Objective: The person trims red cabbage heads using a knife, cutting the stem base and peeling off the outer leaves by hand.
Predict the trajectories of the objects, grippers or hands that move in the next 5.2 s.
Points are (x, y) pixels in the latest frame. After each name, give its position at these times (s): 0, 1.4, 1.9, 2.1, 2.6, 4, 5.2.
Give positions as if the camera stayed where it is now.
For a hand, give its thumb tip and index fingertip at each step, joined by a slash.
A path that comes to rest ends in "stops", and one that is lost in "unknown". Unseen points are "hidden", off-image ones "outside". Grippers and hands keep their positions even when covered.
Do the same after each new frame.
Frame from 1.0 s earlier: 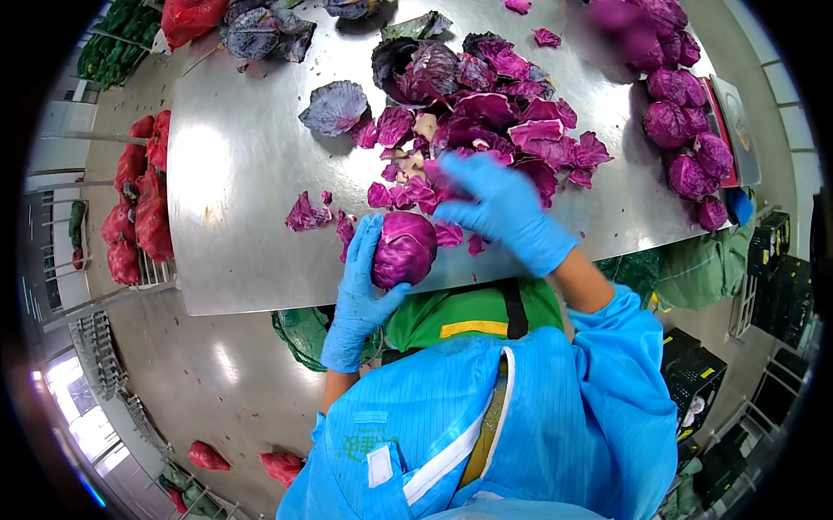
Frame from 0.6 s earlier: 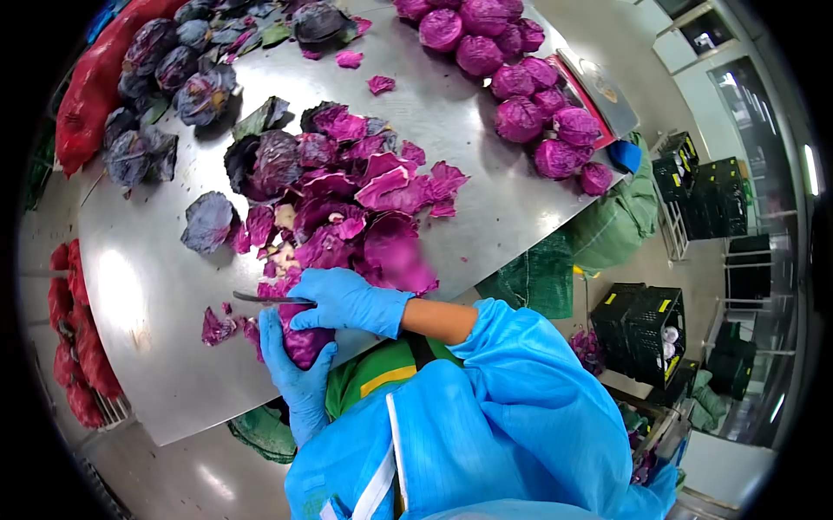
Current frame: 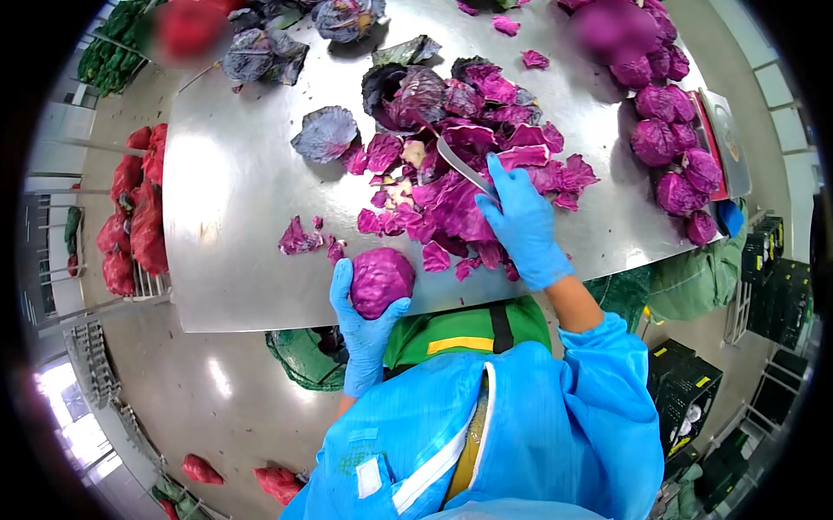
red cabbage head: (381, 282) (401, 270) (400, 272) (396, 272) (402, 275) (391, 275) (382, 281)
curved steel knife: (469, 172) hidden (480, 142) (409, 242) (384, 244) (396, 296) hidden
left hand: (409, 304)/(346, 268) (409, 292)/(378, 241) (412, 298)/(380, 236) (406, 294)/(370, 236) (420, 297)/(383, 236) (410, 310)/(372, 228) (398, 318)/(356, 249)
right hand: (482, 196)/(493, 162) (413, 273)/(401, 231) (444, 166)/(439, 159) (413, 286)/(409, 230) (417, 247)/(403, 223) (412, 297)/(386, 263) (419, 276)/(432, 223)

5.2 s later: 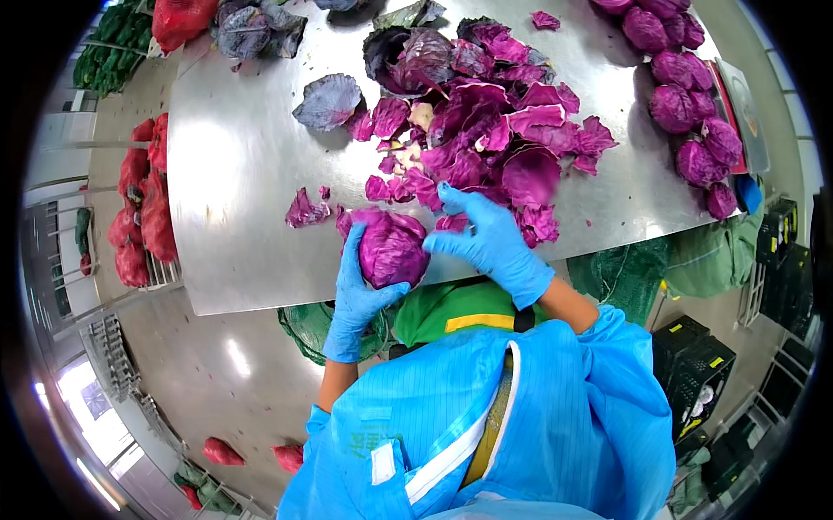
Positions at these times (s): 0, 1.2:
right hand: (430, 243)/(443, 187) (409, 253)/(383, 208)

